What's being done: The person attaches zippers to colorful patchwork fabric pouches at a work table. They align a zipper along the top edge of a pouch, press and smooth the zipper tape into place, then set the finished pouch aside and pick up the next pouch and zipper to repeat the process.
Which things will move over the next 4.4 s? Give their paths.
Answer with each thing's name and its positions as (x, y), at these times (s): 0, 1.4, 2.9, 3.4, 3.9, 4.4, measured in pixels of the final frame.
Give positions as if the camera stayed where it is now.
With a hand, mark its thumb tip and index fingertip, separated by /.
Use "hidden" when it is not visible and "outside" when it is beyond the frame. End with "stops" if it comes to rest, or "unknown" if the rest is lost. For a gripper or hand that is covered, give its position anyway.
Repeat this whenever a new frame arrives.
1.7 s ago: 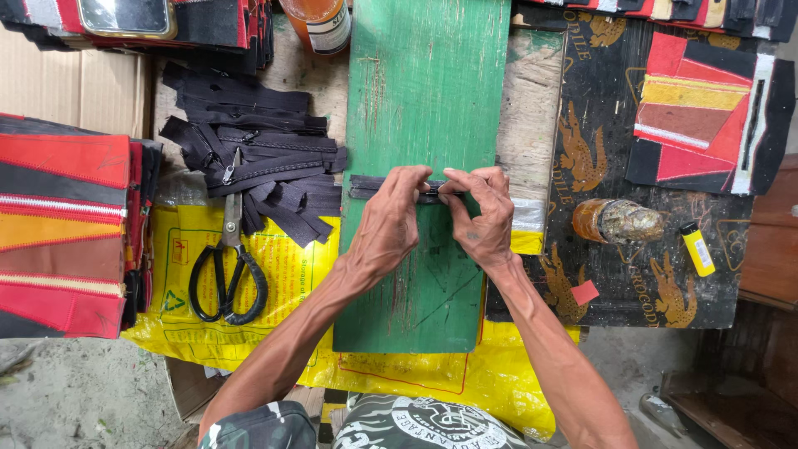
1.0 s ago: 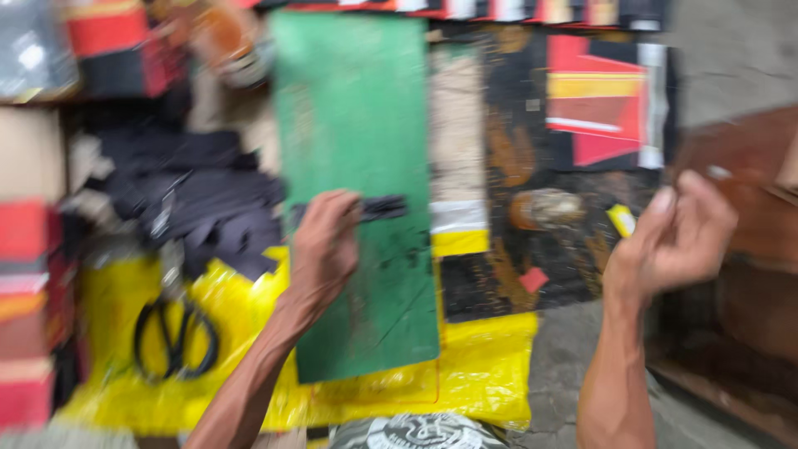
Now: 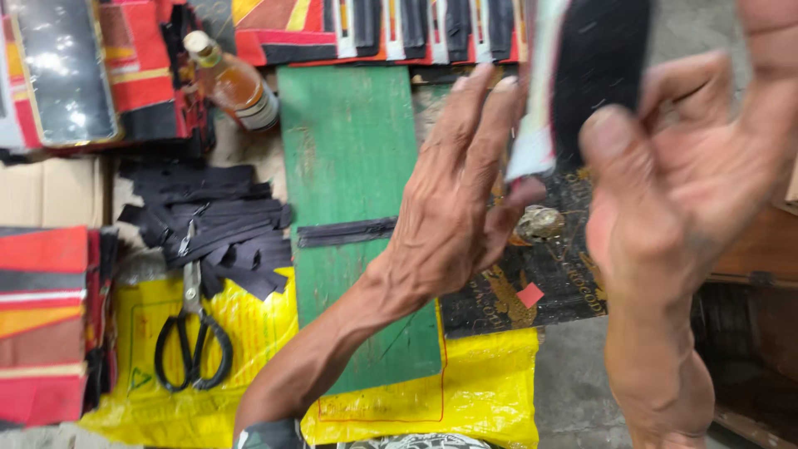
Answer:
patchwork fabric pouch panel with white slot trim: (580, 81) (387, 325) (373, 279) stops
left hand: (526, 189)/(498, 97) (345, 316)/(337, 298) (332, 268)/(323, 260) stops
right hand: (607, 128)/(747, 26) (443, 289)/(443, 264) (420, 235)/(428, 223) stops

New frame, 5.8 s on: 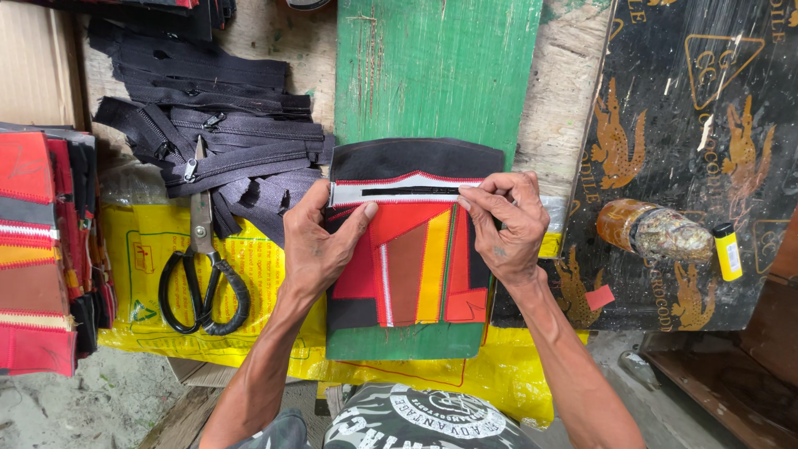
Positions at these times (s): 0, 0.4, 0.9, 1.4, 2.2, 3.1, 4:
left hand: (370, 205)/(354, 205) (371, 204)/(358, 202) (371, 202)/(358, 198) (329, 195)/(357, 192) (333, 198)/(340, 187) (337, 192)/(344, 180) (344, 182)/(340, 151)
right hand: (461, 197)/(463, 187) (460, 197)/(463, 185) (462, 195)/(461, 186) (461, 196)/(461, 182) (469, 196)/(460, 183) (477, 199)/(456, 179) (439, 196)/(438, 176)

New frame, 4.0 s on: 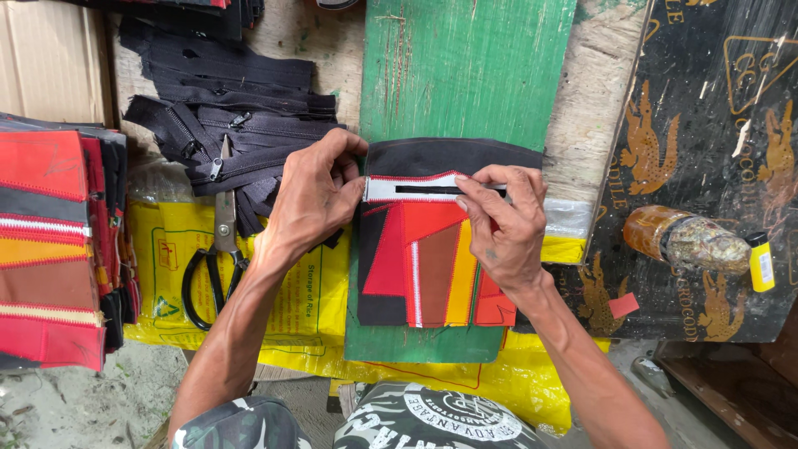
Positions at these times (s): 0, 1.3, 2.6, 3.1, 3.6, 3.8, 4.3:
right hand: (460, 197)/(460, 178) (462, 200)/(453, 185) (461, 203)/(450, 184) (473, 208)/(438, 187) (444, 202)/(435, 180) (447, 202)/(436, 184) (450, 205)/(430, 183)

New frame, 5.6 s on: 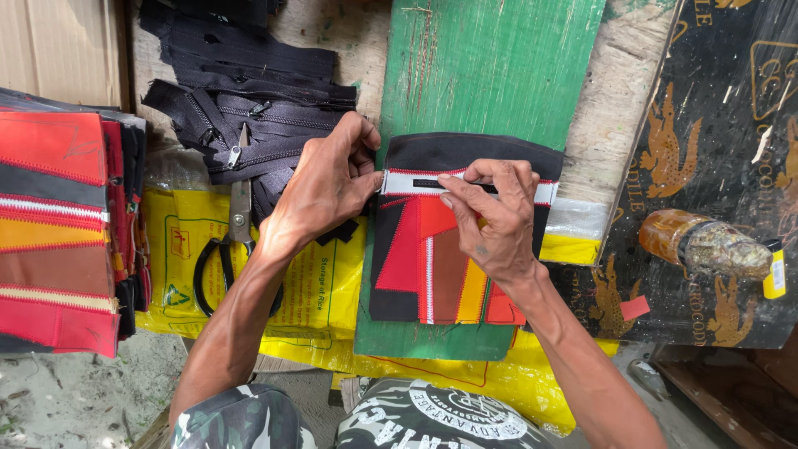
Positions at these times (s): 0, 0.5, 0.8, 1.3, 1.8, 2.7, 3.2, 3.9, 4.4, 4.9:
patchwork fabric pouch panel with white slot trim: (459, 229) (460, 230) (461, 230) (462, 230) (463, 229) (458, 227) (456, 225) (453, 222) (452, 230) (527, 144)
black zipper: (435, 183) (461, 186) (466, 187) (460, 186) (459, 187) (483, 184) (476, 181) (460, 177) (464, 187) (509, 204)
left hand: (378, 178)/(372, 146) (377, 176)/(371, 143) (378, 175)/(370, 144) (377, 176)/(371, 142) (379, 178)/(371, 143) (419, 190)/(435, 172) (449, 188)/(460, 173) (393, 177)/(392, 167) (396, 179)/(390, 140) (381, 198)/(394, 186)
right hand: (445, 198)/(442, 179) (451, 198)/(465, 162) (451, 199)/(431, 176) (439, 202)/(429, 174) (422, 195)/(415, 174) (459, 191)/(452, 169) (490, 189)/(486, 173) (511, 185)/(518, 167) (521, 184)/(547, 165) (627, 226)/(622, 215)

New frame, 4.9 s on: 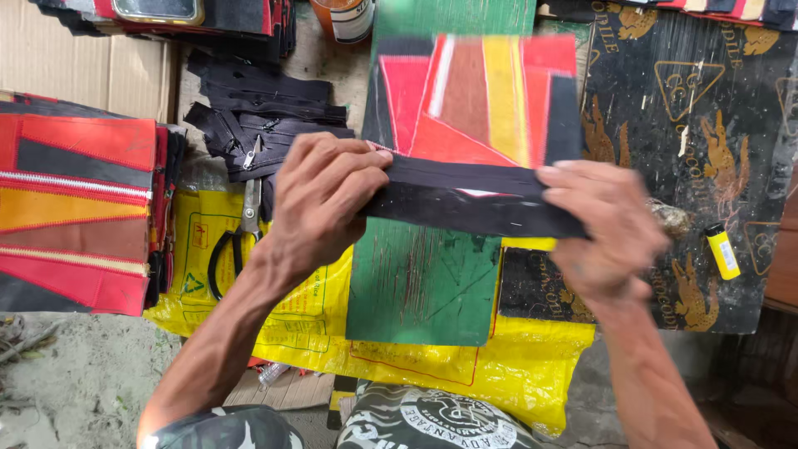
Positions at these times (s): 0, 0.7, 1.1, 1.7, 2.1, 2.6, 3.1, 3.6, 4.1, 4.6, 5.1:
patchwork fabric pouch panel with white slot trim: (474, 135) (486, 109) (449, 114) stops
black zipper: (461, 178) (506, 153) (441, 163) stops
left hand: (365, 190)/(373, 174) (433, 207)/(420, 166) (413, 209)/(402, 176) (457, 258)/(454, 203) (433, 258)/(415, 199) (463, 244)/(446, 190) (466, 240)/(449, 186) (443, 231)/(417, 174) (437, 235)/(404, 175) (432, 235)/(405, 176) (475, 255)/(467, 197)
right hand: (566, 200)/(556, 186) (555, 158)/(586, 133) (518, 199)/(525, 178) (477, 224)/(473, 192) (490, 226)/(491, 191) (486, 209)/(492, 175) (478, 202)/(484, 165) (484, 203)/(485, 165) (487, 206)/(498, 166) (496, 211)/(512, 166) (473, 224)/(483, 181)

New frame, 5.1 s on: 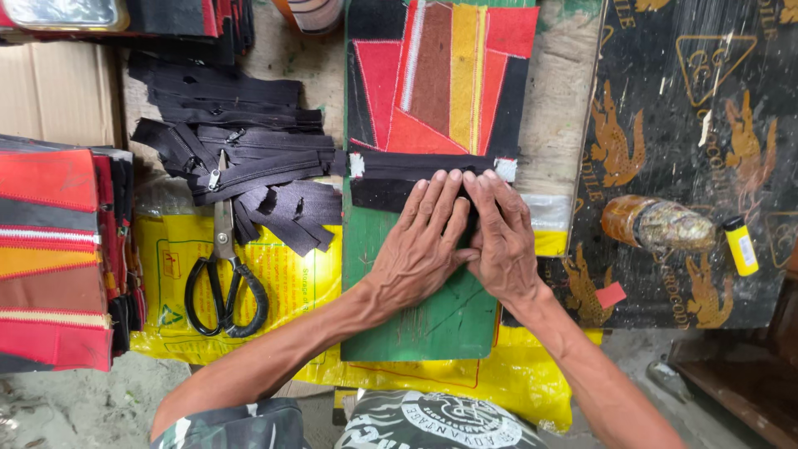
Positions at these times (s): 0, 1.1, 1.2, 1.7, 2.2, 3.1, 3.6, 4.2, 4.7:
patchwork fabric pouch panel with white slot trim: (436, 106) (436, 106) (436, 106) (438, 97) (468, 171) (457, 161) (452, 160) (356, 177) (31, 225)
black zipper: (431, 166) (431, 166) (431, 166) (433, 165) (478, 151) (459, 131) (457, 133) (196, 181) outside
left hand: (473, 256)/(463, 194) (420, 249)/(397, 184) (420, 251)/(398, 182) (381, 206)/(378, 141) (384, 137)/(367, 101) (369, 126)/(343, 96) (390, 128)/(368, 80) (259, 207)/(214, 194) (70, 233)/(31, 223)
right hand: (471, 224)/(480, 181) (495, 205)/(491, 157) (492, 208)/(496, 158) (505, 177)/(488, 146) (570, 122)/(636, 17) (528, 129)/(566, 50) (503, 137)/(541, 50) (516, 180)/(575, 93) (499, 155)/(494, 165)

